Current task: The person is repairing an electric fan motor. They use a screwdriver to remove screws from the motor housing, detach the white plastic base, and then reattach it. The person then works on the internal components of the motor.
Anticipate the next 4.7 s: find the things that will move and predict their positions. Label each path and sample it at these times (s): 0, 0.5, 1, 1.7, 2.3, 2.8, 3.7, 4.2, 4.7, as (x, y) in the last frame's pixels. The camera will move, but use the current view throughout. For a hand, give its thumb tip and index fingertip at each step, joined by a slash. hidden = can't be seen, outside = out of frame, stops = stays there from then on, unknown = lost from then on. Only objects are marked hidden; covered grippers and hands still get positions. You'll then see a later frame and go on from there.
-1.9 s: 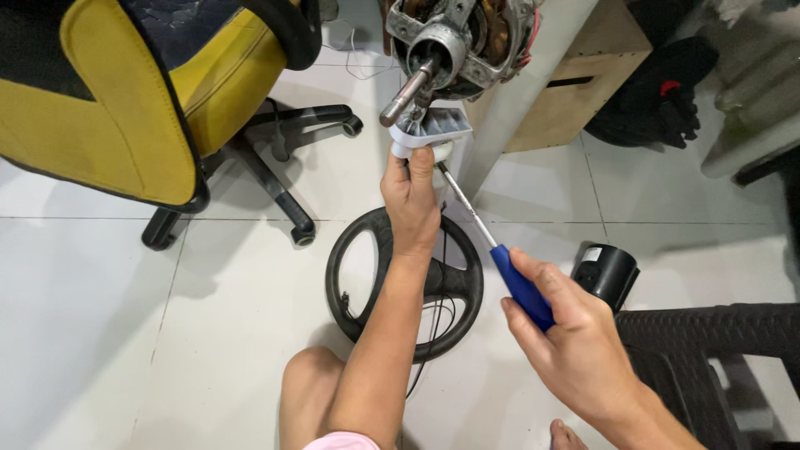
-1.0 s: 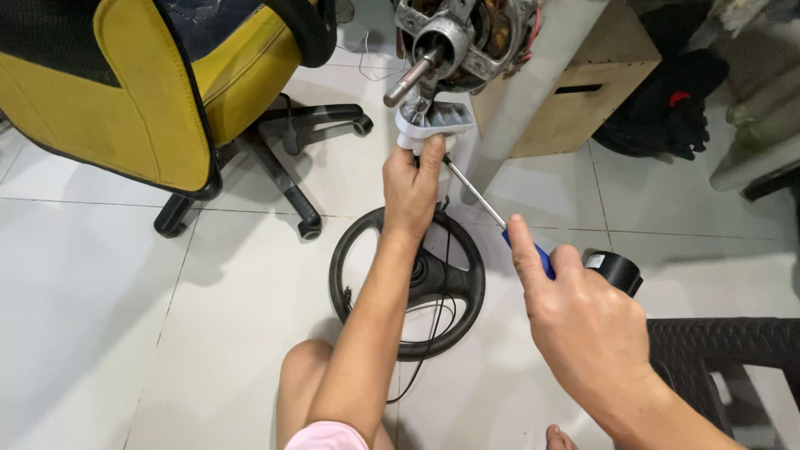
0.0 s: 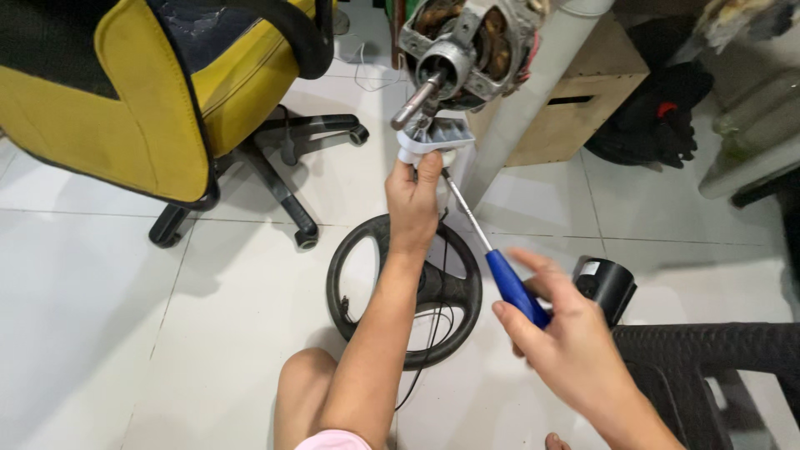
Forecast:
right hand: (500, 309)/(514, 250) (511, 291)/(496, 256) (506, 321)/(522, 273) (519, 312)/(544, 266) (531, 306)/(529, 276) (520, 311)/(525, 275) (532, 308)/(518, 277) (511, 313)/(526, 271) (525, 304)/(534, 261)

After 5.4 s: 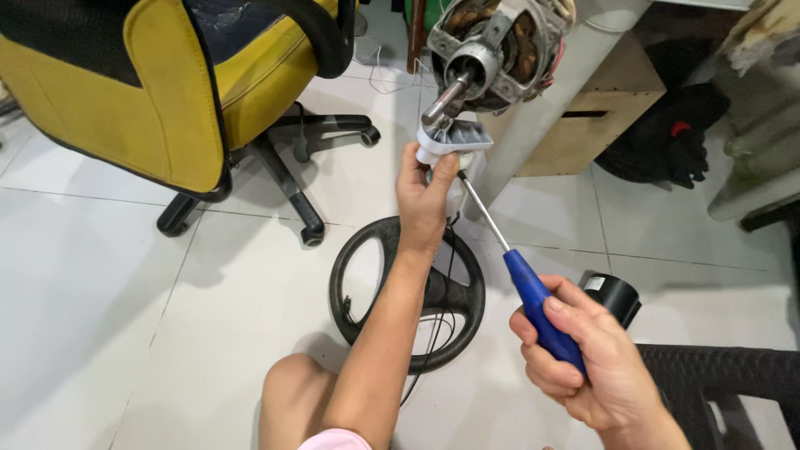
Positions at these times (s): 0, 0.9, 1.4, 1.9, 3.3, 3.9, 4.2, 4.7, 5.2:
blue-handled screwdriver: (516, 262) (510, 265) (504, 267) (509, 265) (669, 22) (691, 43) (654, 222) (582, 274) (517, 253)
stand fan with exposed motor: (452, 138) (454, 136) (450, 140) (453, 138) (478, 170) (470, 160) (467, 149) (468, 150) (452, 147)
left hand: (452, 158)/(446, 143) (455, 155)/(453, 134) (451, 154)/(447, 132) (455, 156)/(452, 136) (504, 195)/(480, 148) (502, 181)/(473, 155) (493, 179)/(466, 150) (497, 180)/(475, 156) (487, 171)/(458, 153)
right hand: (544, 313)/(527, 275) (536, 304)/(519, 287) (506, 325)/(515, 269) (513, 321)/(526, 260) (631, 60)/(618, 71) (611, 92)/(627, 100) (609, 254)/(618, 248) (556, 301)/(563, 297) (510, 287)/(518, 269)

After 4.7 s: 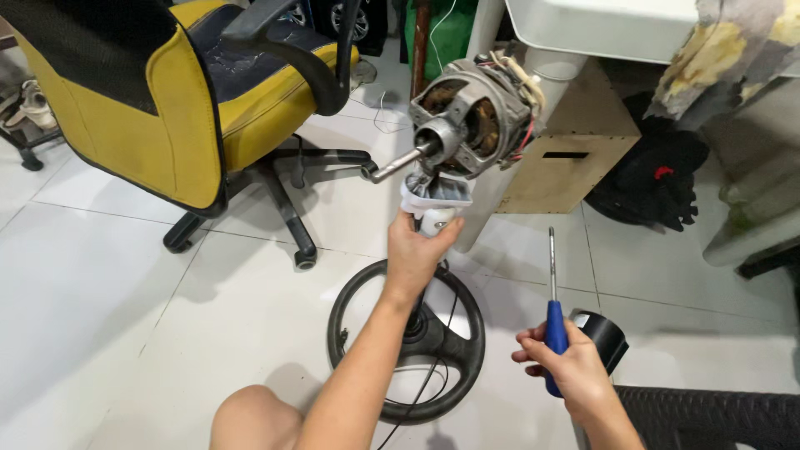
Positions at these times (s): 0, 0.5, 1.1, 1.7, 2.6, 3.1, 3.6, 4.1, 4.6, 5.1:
blue-handled screwdriver: (554, 312) (492, 290) (480, 290) (474, 292) (486, 297) (487, 292) (481, 288) (487, 281) (554, 257) (534, 262)
stand fan with exposed motor: (436, 193) (425, 190) (456, 176) (455, 176) (440, 202) (443, 206) (449, 209) (451, 215) (446, 202) (455, 191)
left hand: (461, 220)/(444, 198) (454, 212)/(429, 195) (480, 189)/(448, 180) (481, 204)/(447, 170) (469, 209)/(452, 199) (470, 209)/(442, 206) (477, 212)/(443, 211) (481, 231)/(453, 211) (474, 221)/(446, 203) (435, 209)/(418, 155)
right hand: (528, 339)/(536, 335) (484, 322)/(493, 305) (471, 319)/(481, 305) (468, 322)/(481, 305) (486, 318)/(498, 305) (487, 314)/(494, 301) (481, 314)/(485, 298) (485, 307)/(489, 290) (547, 296)/(557, 267) (530, 297)/(538, 272)

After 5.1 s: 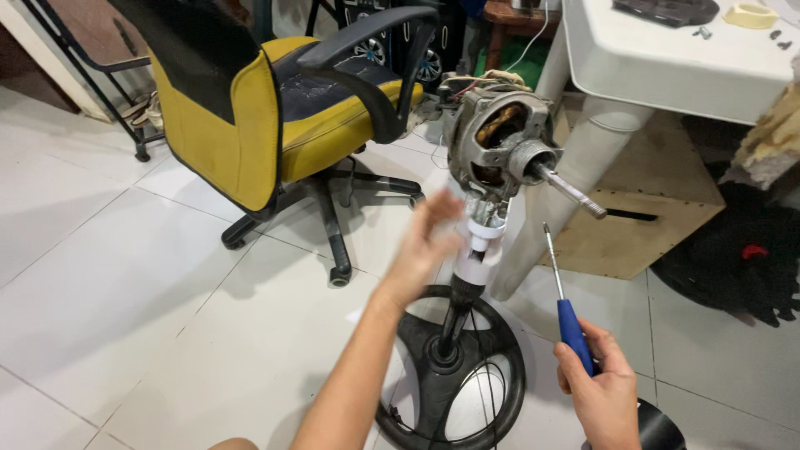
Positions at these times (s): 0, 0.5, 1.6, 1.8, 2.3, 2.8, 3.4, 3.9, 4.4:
blue-handled screwdriver: (566, 311) (567, 327) (556, 354) (559, 353) (560, 350) (557, 325) (551, 330) (544, 333) (538, 342)
stand fan with exposed motor: (486, 222) (480, 209) (482, 229) (481, 227) (479, 227) (469, 227) (467, 219) (467, 218) (461, 214)
left hand: (463, 236)/(455, 185) (498, 169)/(466, 78) (500, 197)/(465, 109) (492, 188)/(462, 98) (487, 185)/(460, 110) (480, 170)/(446, 97) (481, 150)/(447, 76) (477, 152)/(452, 77) (465, 141)/(437, 72)
right hand: (558, 348)/(570, 324) (562, 365)/(574, 344) (551, 391)/(563, 372) (554, 391)/(565, 371) (555, 387)/(568, 365) (549, 364)/(560, 336) (545, 369)/(556, 344) (540, 372)/(551, 347) (531, 379)/(545, 353)

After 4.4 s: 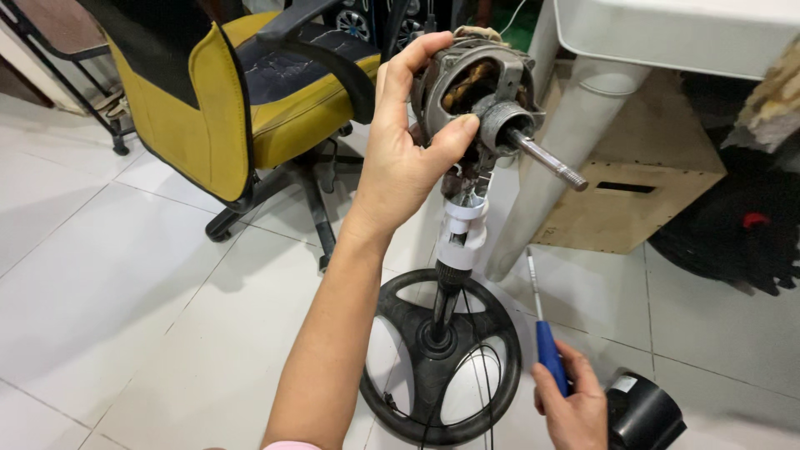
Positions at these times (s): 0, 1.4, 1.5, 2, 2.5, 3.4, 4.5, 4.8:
blue-handled screwdriver: (544, 331) (514, 217) hidden hidden hidden hidden (529, 203) (526, 204)
stand fan with exposed motor: (466, 201) (486, 207) (498, 210) (498, 215) (504, 210) (513, 217) (508, 216) (501, 214)
left hand: (471, 124)/(441, 48) (514, 121)/(466, 51) (487, 123)/(436, 61) (487, 81)/(480, 61) (468, 120)/(451, 61) (488, 200)/(495, 201) (482, 207)/(487, 204) (494, 240)/(476, 207)
right hand: (536, 369)/(551, 342) (452, 235)/(485, 214) (451, 238)/(479, 219) (458, 239)/(482, 220) (463, 238)/(491, 218) (475, 223)/(493, 212) (463, 233)/(493, 211) (476, 229)/(493, 212)

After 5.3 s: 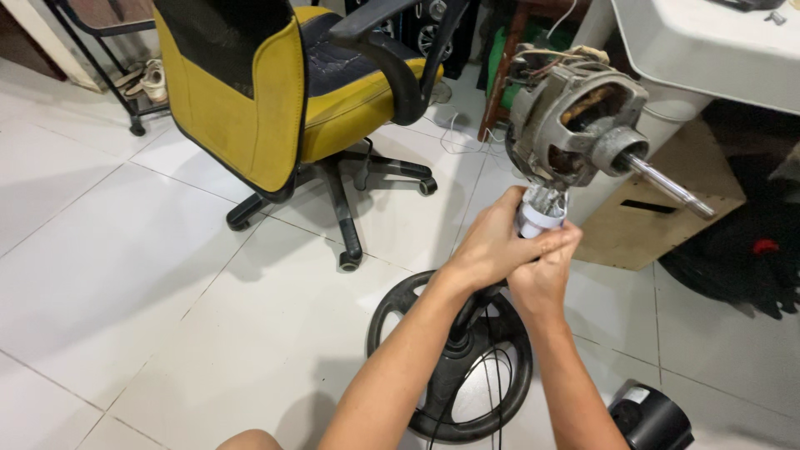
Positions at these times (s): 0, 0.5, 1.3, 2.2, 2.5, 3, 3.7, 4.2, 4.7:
blue-handled screwdriver: (545, 268) (530, 313) (535, 324) (591, 440) outside outside outside outside outside
stand fan with exposed motor: (544, 209) (530, 198) (572, 187) (706, 160) (593, 205) (491, 260) (506, 307) (510, 323) (553, 287)
left hand: (567, 238)/(534, 198) (553, 214)/(529, 191) (595, 198)/(559, 176) (753, 173)/(706, 151) (645, 233)/(614, 201) (483, 248)/(489, 247) (493, 293)/(496, 283) (483, 309)/(494, 304) (528, 266)/(539, 250)
right hand: (507, 236)/(540, 214) (525, 339)/(520, 315) (537, 361)/(543, 320) outside/(597, 440) outside outside outside (762, 4)/outside outside

